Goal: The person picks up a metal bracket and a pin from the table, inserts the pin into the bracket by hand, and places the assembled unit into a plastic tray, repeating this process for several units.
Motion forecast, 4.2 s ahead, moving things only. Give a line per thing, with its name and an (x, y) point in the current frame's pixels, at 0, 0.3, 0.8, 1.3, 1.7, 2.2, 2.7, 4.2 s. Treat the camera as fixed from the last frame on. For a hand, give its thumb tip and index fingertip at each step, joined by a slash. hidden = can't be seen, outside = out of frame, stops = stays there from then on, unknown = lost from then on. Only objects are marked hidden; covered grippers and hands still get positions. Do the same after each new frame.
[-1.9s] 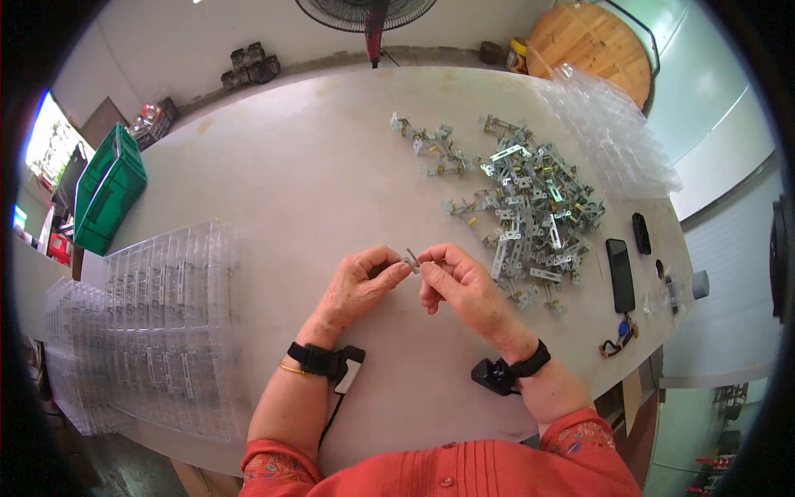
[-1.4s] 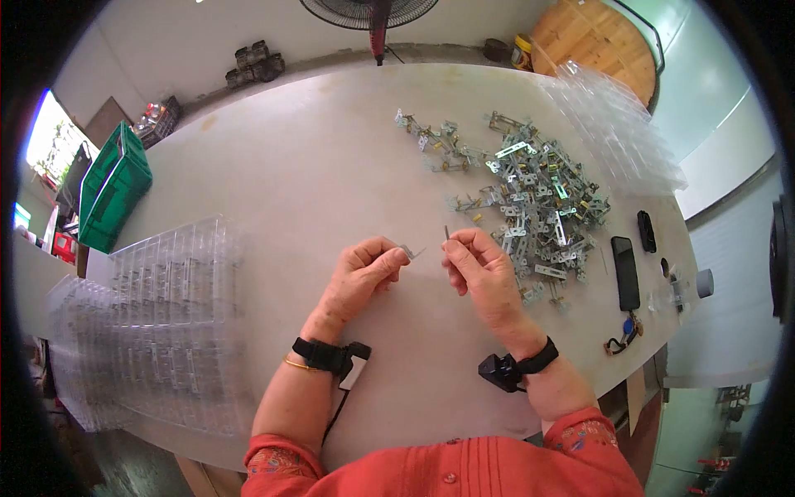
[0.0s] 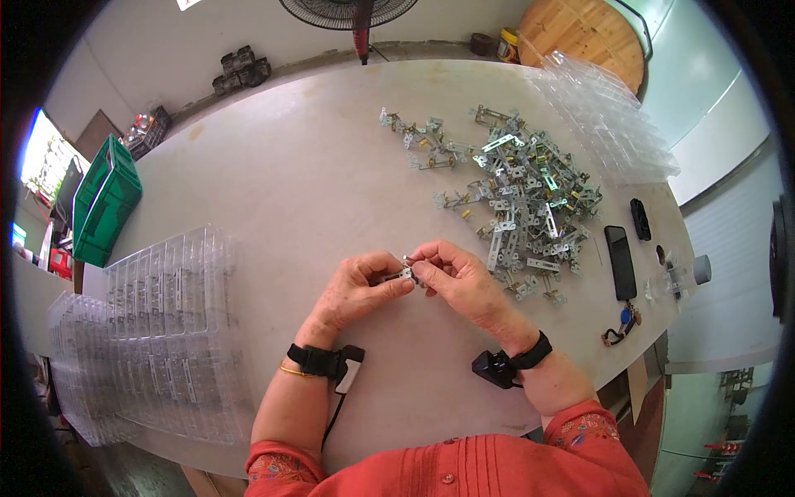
slotted metal bracket: (393, 276) (399, 265) (404, 252) (399, 238) (391, 240) (391, 240) (379, 253) (378, 287)
thin metal pin: (409, 262) (421, 247) (430, 239) (426, 243) (421, 247) (422, 247) (399, 283) (407, 264)
left hand: (409, 280)/(401, 281) (409, 276)/(401, 275) (380, 242)/(389, 240) (374, 237)/(383, 230) (374, 240)/(376, 222) (375, 242)/(375, 220) (367, 236)/(371, 217) (392, 261)/(407, 253)
right hand: (416, 263)/(410, 261) (425, 253)/(419, 250) (436, 244)/(429, 246) (435, 251)/(433, 246) (430, 256)/(427, 253) (430, 256)/(428, 254) (413, 287)/(413, 279) (417, 273)/(414, 272)

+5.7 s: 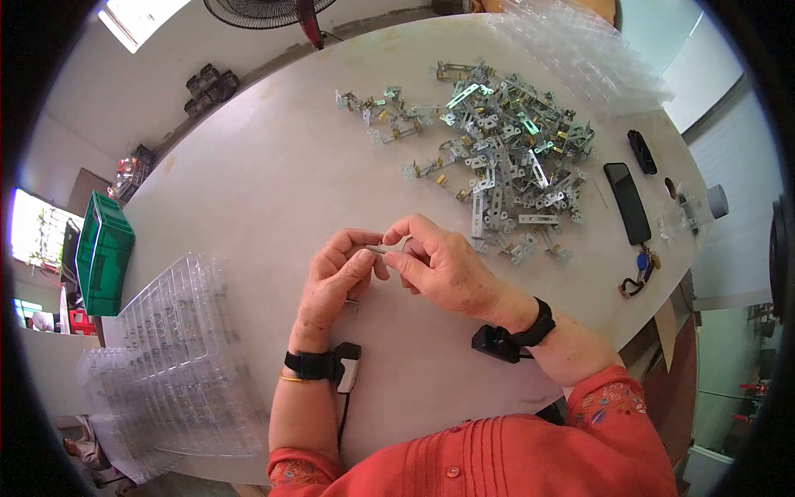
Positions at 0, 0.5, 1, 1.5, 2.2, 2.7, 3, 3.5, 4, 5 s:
slotted metal bracket: (364, 267) (365, 272) (397, 274) (358, 273) (382, 263) (394, 275) (383, 265) (397, 246) (391, 227) (382, 222)
thin metal pin: (378, 251) (376, 258) (382, 245) (380, 244) (378, 249) (381, 253) (385, 246) (407, 211) (415, 200) (382, 249)
left hand: (369, 248)/(381, 238) (384, 261)/(381, 237) (403, 277)/(405, 261) (353, 243)/(370, 239) (391, 266)/(380, 227) (408, 279)/(399, 226) (400, 262)/(374, 216) (376, 249)/(387, 240) (385, 256)/(385, 249) (378, 250)/(367, 244)
right hand: (394, 258)/(396, 249) (390, 263)/(385, 258) (390, 252)/(391, 250) (394, 248)/(395, 249) (402, 249)/(389, 243) (390, 253)/(385, 251) (397, 246)/(392, 248) (415, 214)/(409, 213) (422, 203)/(420, 202) (396, 250)/(401, 254)

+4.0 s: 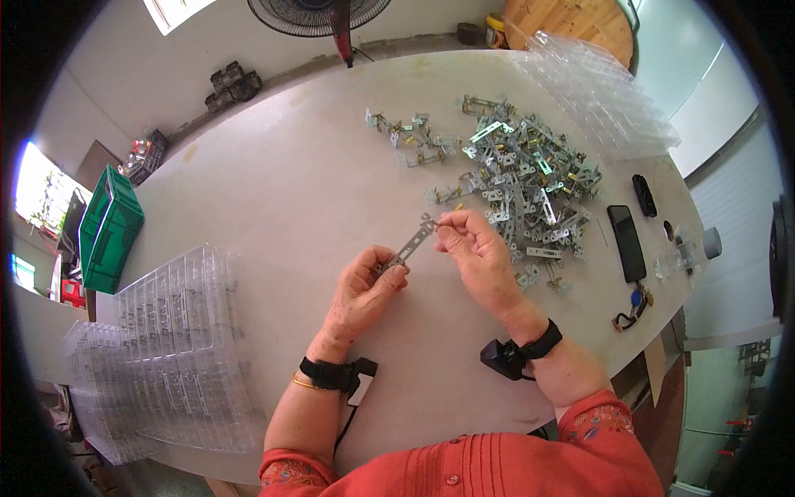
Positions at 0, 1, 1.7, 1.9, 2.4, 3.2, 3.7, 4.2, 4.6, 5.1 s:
slotted metal bracket: (410, 246) (401, 241) (381, 242) stops
thin metal pin: (437, 224) (402, 265) (410, 254) (411, 253) (419, 245) (417, 247) (419, 247) stops
left hand: (404, 272)/(404, 266) (397, 267)/(386, 260) (367, 254)/(358, 243) (357, 249)/(355, 240) (365, 230)/(355, 232) (351, 231)/(351, 232) (351, 232)/(348, 235) (342, 226)/(340, 227) stops
right hand: (444, 227)/(441, 226) (416, 268)/(418, 272) (420, 257)/(420, 267) (423, 259)/(423, 269) (424, 250)/(425, 261) (424, 249)/(427, 261) (426, 248)/(429, 259) (426, 246)/(430, 257) (432, 246)/(438, 255) (433, 245)/(437, 255)

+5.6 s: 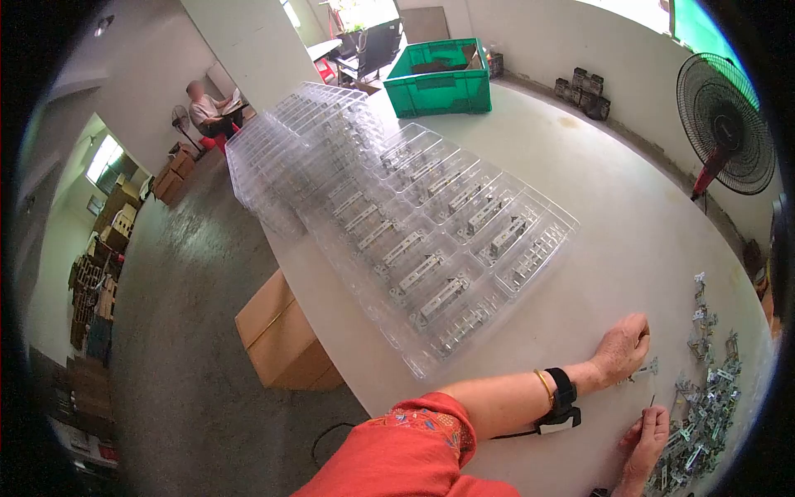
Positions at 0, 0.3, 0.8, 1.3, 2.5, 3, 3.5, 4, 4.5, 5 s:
left hand: (644, 335)/(641, 333) (644, 336)/(641, 333) (644, 337)/(642, 334) (644, 336)/(642, 334) (647, 338)/(643, 337) (645, 338)/(641, 336) (645, 338)/(641, 335) (643, 333)/(641, 332) (650, 355)/(644, 344) (645, 366)/(635, 360)

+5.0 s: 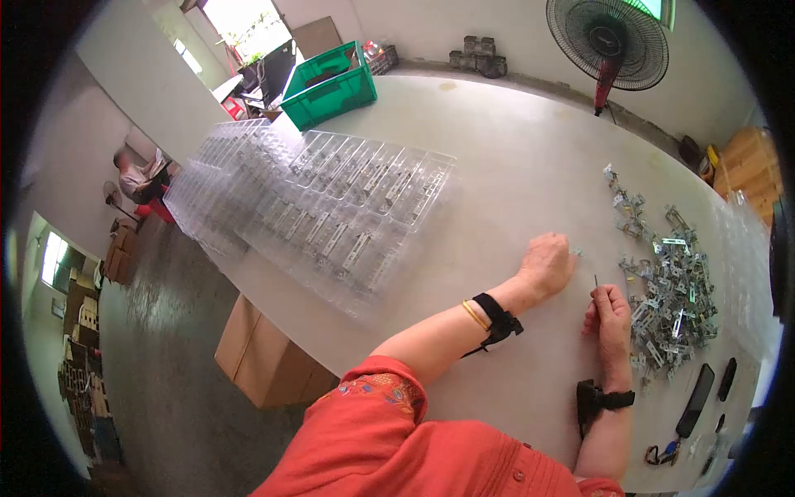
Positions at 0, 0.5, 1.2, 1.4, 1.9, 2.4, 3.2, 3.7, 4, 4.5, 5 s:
slotted metal bracket: (573, 256) (506, 252) (380, 245) (385, 250) hidden hidden hidden hidden hidden hidden hidden
metal bracket with brass fitting: (614, 184) (614, 184) (614, 184) (614, 184) (614, 184) (617, 185) (599, 198) (593, 211) (601, 205) (587, 232) (576, 246)
metal bracket with brass fitting: hidden hidden hidden hidden hidden hidden (605, 216) (600, 225) (602, 221) (585, 250) (594, 247)
left hand: (571, 255)/(559, 254) (427, 237)/(414, 236) (379, 255)/(369, 255) (384, 258)/(373, 256) (571, 318)/(570, 297) (609, 200)/(619, 187) (598, 180)/(607, 171) (585, 191)/(590, 194) (595, 184)/(601, 187) (573, 220)/(587, 218) (559, 230)/(570, 227)

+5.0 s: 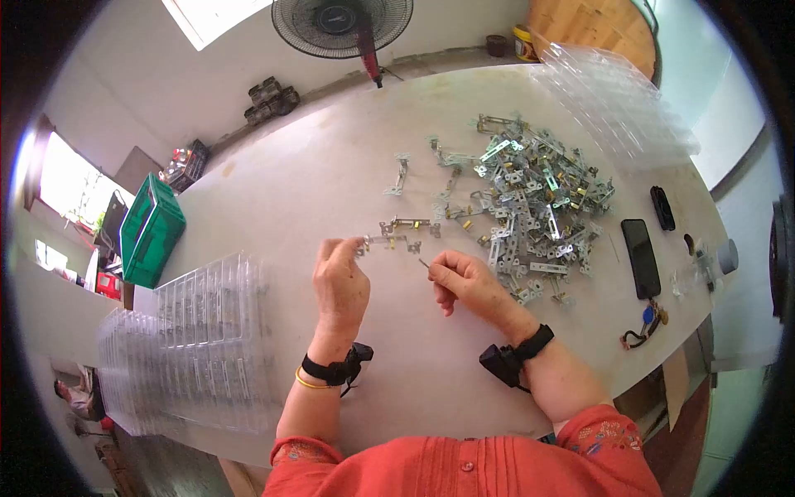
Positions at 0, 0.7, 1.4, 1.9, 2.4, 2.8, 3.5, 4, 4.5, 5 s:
thin metal pin: (425, 263) (424, 263) (423, 261) (420, 261) (392, 263) (394, 270) (388, 279) (393, 287) (399, 293) (405, 281)
metal bracket with brass fitting: (388, 241) (397, 271) (408, 302) (385, 283) (380, 279) (374, 284) (378, 287) (392, 289) (397, 301) (375, 293)
left hand: (347, 251)/(356, 240) (389, 281)/(380, 275) (409, 308)/(397, 296) (375, 286)/(373, 284) (368, 283)/(370, 267) (355, 278)/(373, 272) (367, 279)/(379, 277) (382, 290)/(388, 289) (395, 303)/(397, 298) (365, 279)/(376, 280)
right hand: (432, 269)/(433, 280) (431, 266)/(432, 279) (432, 268)/(431, 276) (428, 268)/(428, 275) (400, 269)/(403, 275) (402, 276)/(405, 281) (395, 288)/(399, 289) (403, 294)/(405, 282) (405, 296)/(411, 296) (413, 287)/(413, 290)

